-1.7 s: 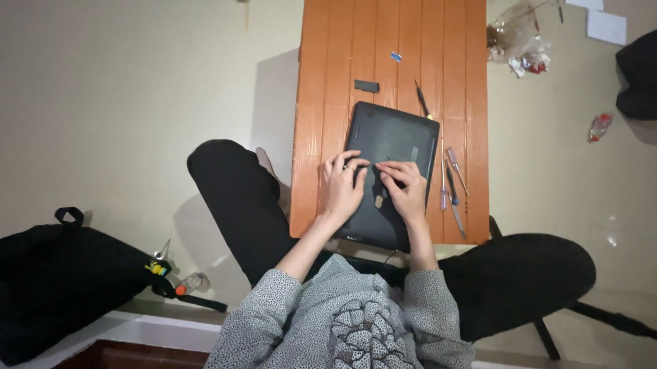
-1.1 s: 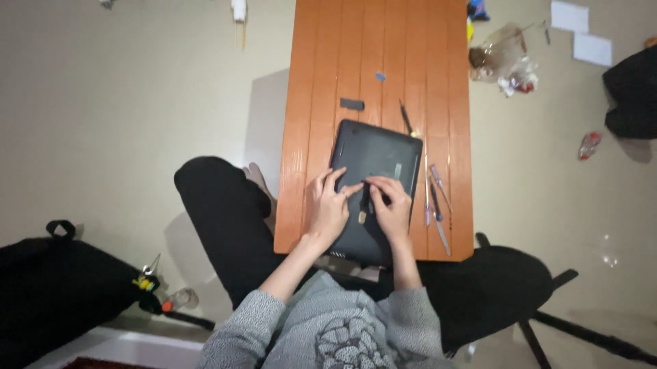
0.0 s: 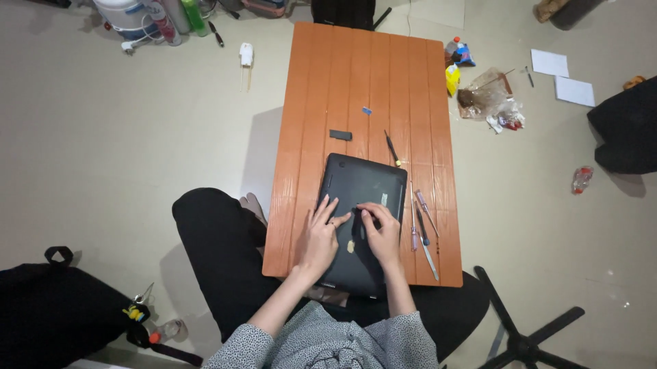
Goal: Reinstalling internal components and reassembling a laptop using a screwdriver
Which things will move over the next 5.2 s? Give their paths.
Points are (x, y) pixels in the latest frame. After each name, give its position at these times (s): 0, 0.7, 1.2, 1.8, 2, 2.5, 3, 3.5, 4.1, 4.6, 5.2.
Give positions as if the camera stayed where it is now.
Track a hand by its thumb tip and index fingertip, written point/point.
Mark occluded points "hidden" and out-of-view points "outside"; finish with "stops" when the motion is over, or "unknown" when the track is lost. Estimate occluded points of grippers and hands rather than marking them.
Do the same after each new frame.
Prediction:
black screwdriver with blue cap: (422, 227) (422, 227) (422, 227) (430, 230) (438, 219) (382, 204) (380, 209) (375, 207) (372, 209) (369, 211) (363, 211)
left hand: (333, 223)/(352, 215) (334, 224)/(353, 216) (334, 227)/(348, 210) (336, 225)/(346, 214) (338, 225)/(348, 215) (340, 228)/(351, 218) (339, 227)/(352, 216) (339, 227)/(352, 216) (339, 226)/(352, 216) (348, 226)/(355, 216) (356, 224)/(356, 219)
right hand: (364, 211)/(357, 209) (391, 213)/(388, 204) (413, 254)/(424, 247) (430, 244)/(438, 244) (444, 231)/(452, 231) (381, 208)/(393, 197) (387, 210)/(397, 195) (381, 212)/(391, 196) (374, 213)/(383, 197) (356, 215)/(365, 216) (355, 215)/(359, 215)

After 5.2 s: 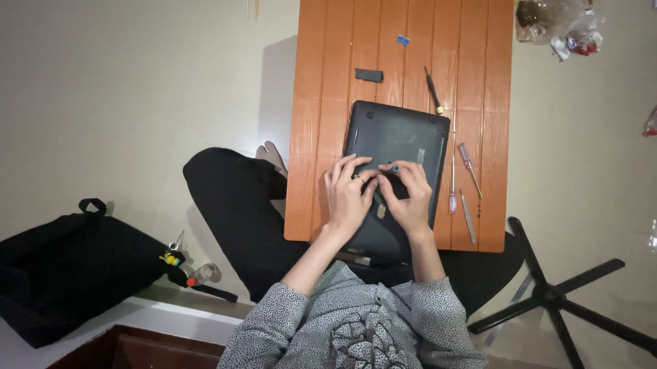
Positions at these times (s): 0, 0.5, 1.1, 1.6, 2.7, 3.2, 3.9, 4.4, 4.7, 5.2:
right hand: (377, 173)/(382, 173) (477, 186)/(476, 167) (571, 288)/(597, 242) (507, 245)/(528, 223) (385, 179)/(391, 152) (372, 178)/(380, 174) (377, 174)/(383, 169) stops

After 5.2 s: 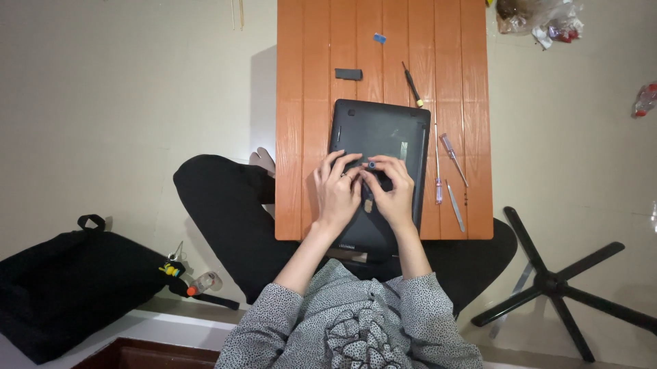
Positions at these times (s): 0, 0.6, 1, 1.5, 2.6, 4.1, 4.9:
right hand: (363, 171)/(365, 165) (361, 172)/(366, 167) (365, 171)/(361, 163) (364, 171)/(360, 162) (361, 171)/(362, 169) (367, 171)/(368, 170) (364, 171)/(373, 177)

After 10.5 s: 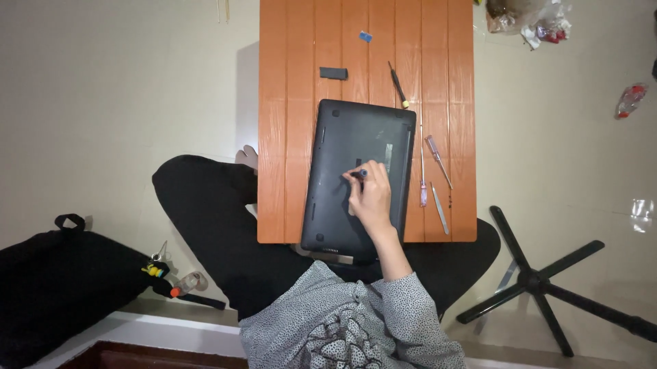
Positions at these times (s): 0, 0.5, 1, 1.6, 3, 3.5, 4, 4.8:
black screwdriver with blue cap: (356, 174) (353, 172) (353, 171) (359, 166) (350, 171) (375, 169) (377, 178) (382, 179)
right hand: (346, 173)/(351, 179) (342, 174)/(353, 182) (344, 174)/(354, 181) (347, 173)/(355, 180) (347, 175)/(350, 172) (355, 165)/(357, 167) (354, 166)/(355, 165) (363, 165)/(361, 162)

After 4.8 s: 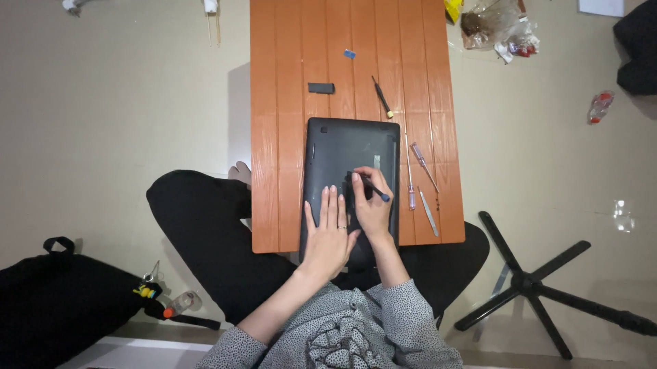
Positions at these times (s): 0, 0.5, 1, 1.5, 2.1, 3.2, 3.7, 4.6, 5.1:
black screwdriver with blue cap: (374, 188) (479, 211) (456, 228) (451, 226) (456, 229) (449, 242) (441, 246) (437, 266) (434, 265)
black laptop: (351, 191) (351, 191) (351, 191) (351, 191) (355, 190) (356, 167) stops
left hand: (358, 231)/(343, 197) (358, 228)/(342, 195) (358, 229)/(344, 196) (351, 224)/(342, 198) (369, 235)/(361, 198) (409, 227)/(411, 220) (414, 226)/(419, 229) (407, 240)/(410, 227) (412, 242)/(417, 232)
right hand: (355, 175)/(353, 172) (470, 188)/(468, 183) (438, 207)/(448, 208) (442, 206)/(448, 210) (444, 207)/(452, 211) (435, 218)/(431, 219) (420, 227)/(421, 223) (419, 245)/(419, 248) (418, 244)/(415, 249)

